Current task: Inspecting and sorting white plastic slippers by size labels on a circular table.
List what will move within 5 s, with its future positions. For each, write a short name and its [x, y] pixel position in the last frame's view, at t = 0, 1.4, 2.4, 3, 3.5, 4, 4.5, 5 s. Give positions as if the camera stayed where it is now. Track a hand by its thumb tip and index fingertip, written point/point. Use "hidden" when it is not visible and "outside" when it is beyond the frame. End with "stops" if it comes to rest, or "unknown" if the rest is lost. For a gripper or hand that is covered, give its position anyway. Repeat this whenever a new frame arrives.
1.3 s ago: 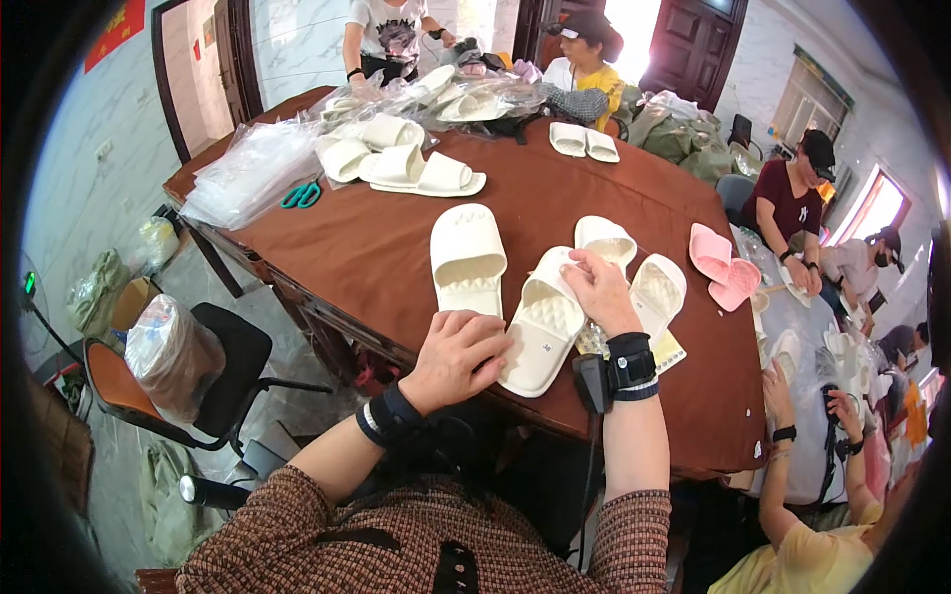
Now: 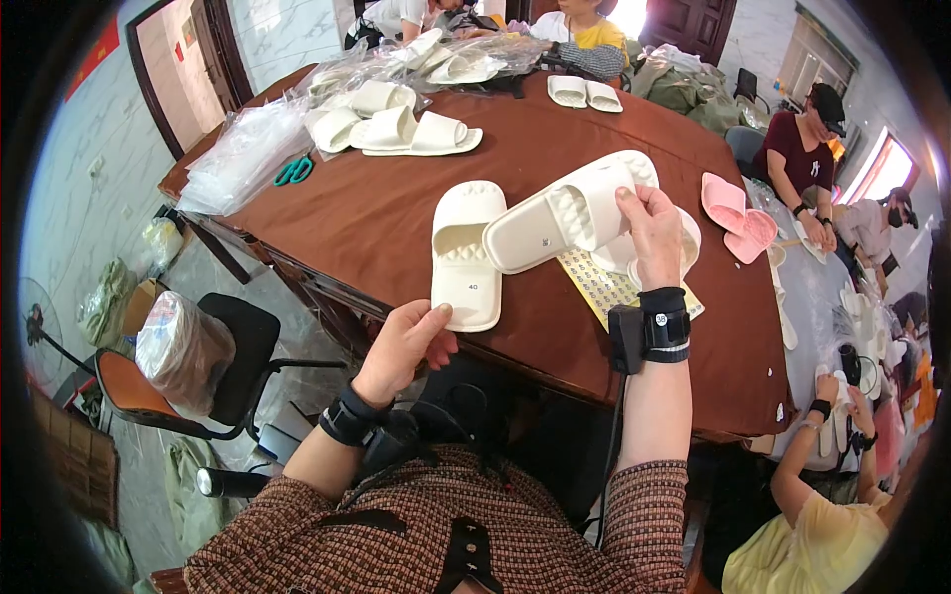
white plastic slipper: [467, 255] [437, 147] [487, 142] [741, 214] [741, 214] hidden hidden hidden
white plastic slipper: [569, 212] [515, 211] [536, 197] [730, 222] [730, 222] hidden hidden hidden
white plastic slipper: [389, 132] [389, 132] [389, 132] [389, 132] [395, 129] [445, 145] [517, 171] [528, 179]
white plastic slipper: [437, 137] [437, 137] [437, 137] [437, 137] [442, 136] [489, 171] [550, 187] [550, 190]
left hand: [447, 307]/[450, 323] [482, 257]/[478, 249] [546, 262]/[540, 262] [488, 198]/[479, 205] [425, 134]/[416, 133] [457, 161]/[456, 162] [480, 184]/[491, 181] [465, 168]/[464, 152]
right hand: [621, 190]/[620, 191] [585, 203]/[574, 225] [582, 206]/[571, 215] [713, 205]/[702, 195] [634, 195]/[620, 188] [593, 206]/[578, 202] [561, 198]/[551, 202] [576, 203]/[564, 206]

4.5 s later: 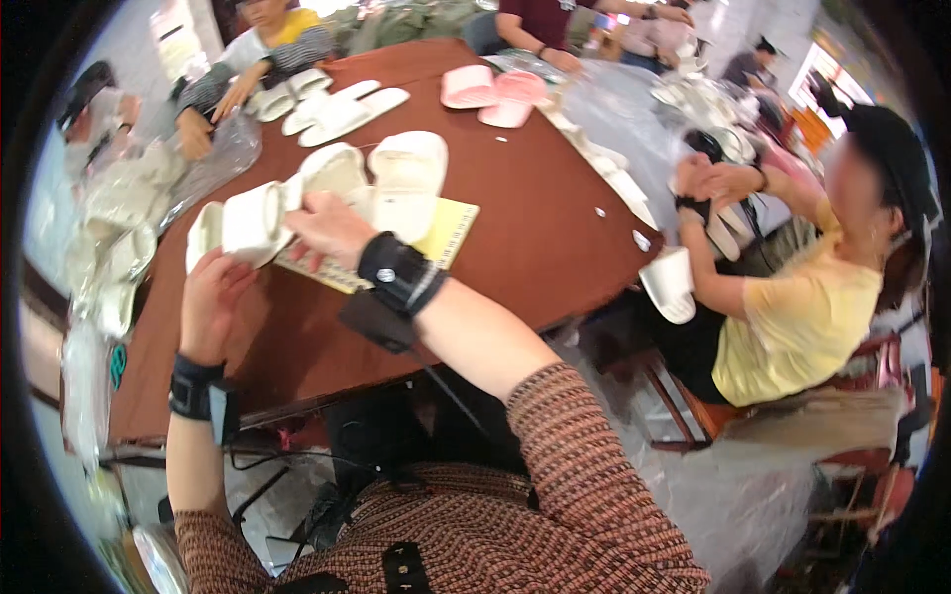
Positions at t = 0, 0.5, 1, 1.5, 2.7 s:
white plastic slipper: [220, 238] [220, 243] [171, 276] [181, 281] [162, 370]
white plastic slipper: [264, 220] [268, 222] [269, 217] [277, 209] [315, 304]
left hand: [223, 260]/[231, 248] [204, 257]/[200, 241] [219, 265]/[205, 257] [178, 287]/[147, 266] [305, 386]/[295, 357]
right hand: [281, 220]/[284, 227] [301, 211]/[297, 221] [316, 207]/[304, 207] [350, 146]/[338, 152] [309, 233]/[306, 232]

